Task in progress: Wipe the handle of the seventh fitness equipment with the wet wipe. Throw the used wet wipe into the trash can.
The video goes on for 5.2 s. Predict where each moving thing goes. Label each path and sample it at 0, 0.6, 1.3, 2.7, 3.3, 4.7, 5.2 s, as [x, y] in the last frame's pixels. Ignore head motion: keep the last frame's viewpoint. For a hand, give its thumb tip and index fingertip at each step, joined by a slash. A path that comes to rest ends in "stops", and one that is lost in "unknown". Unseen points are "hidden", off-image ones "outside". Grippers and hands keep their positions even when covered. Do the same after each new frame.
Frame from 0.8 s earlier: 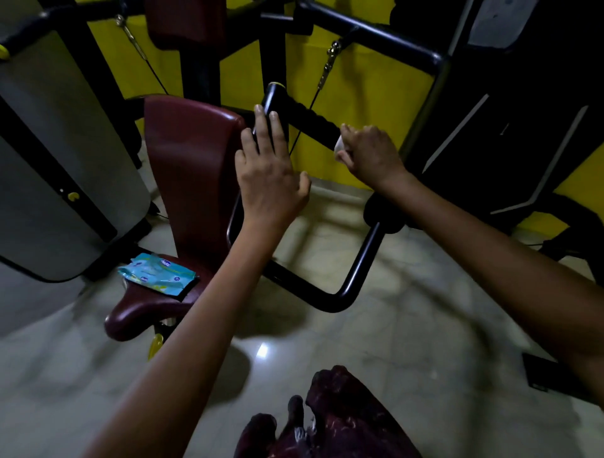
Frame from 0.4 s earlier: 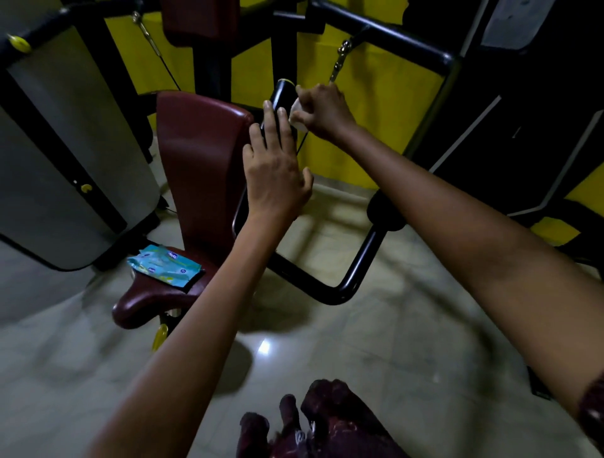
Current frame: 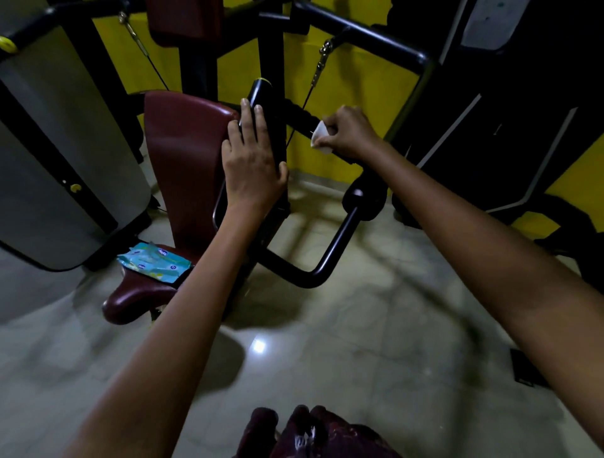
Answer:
white wet wipe: [321, 136] [369, 150] [355, 141] [314, 128] [219, 101] outside outside
left hand: [281, 160]/[252, 106] [280, 161]/[252, 109] [282, 161]/[251, 110] [282, 163]/[251, 111] [221, 122]/[233, 129] outside outside
right hand: [314, 144]/[337, 137] [364, 162]/[360, 152] [350, 137]/[353, 150] [318, 129]/[319, 128] [214, 113]/[198, 75] outside outside

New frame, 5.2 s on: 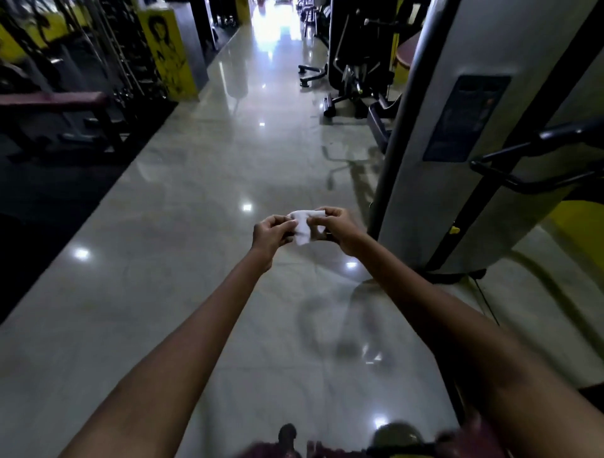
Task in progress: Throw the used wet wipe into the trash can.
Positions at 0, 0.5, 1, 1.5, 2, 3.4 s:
white wet wipe: [305, 225] [280, 164] [290, 130] [317, 107] [353, 104] [396, 170]
left hand: [294, 223]/[292, 224] [275, 161]/[274, 162] [285, 128]/[281, 128] [314, 106]/[312, 106] [352, 104]/[349, 102] [388, 164]/[395, 169]
right hand: [308, 223]/[309, 219] [281, 160]/[283, 158] [292, 127]/[292, 130] [319, 104]/[319, 104] [356, 104]/[355, 104] [395, 169]/[398, 174]

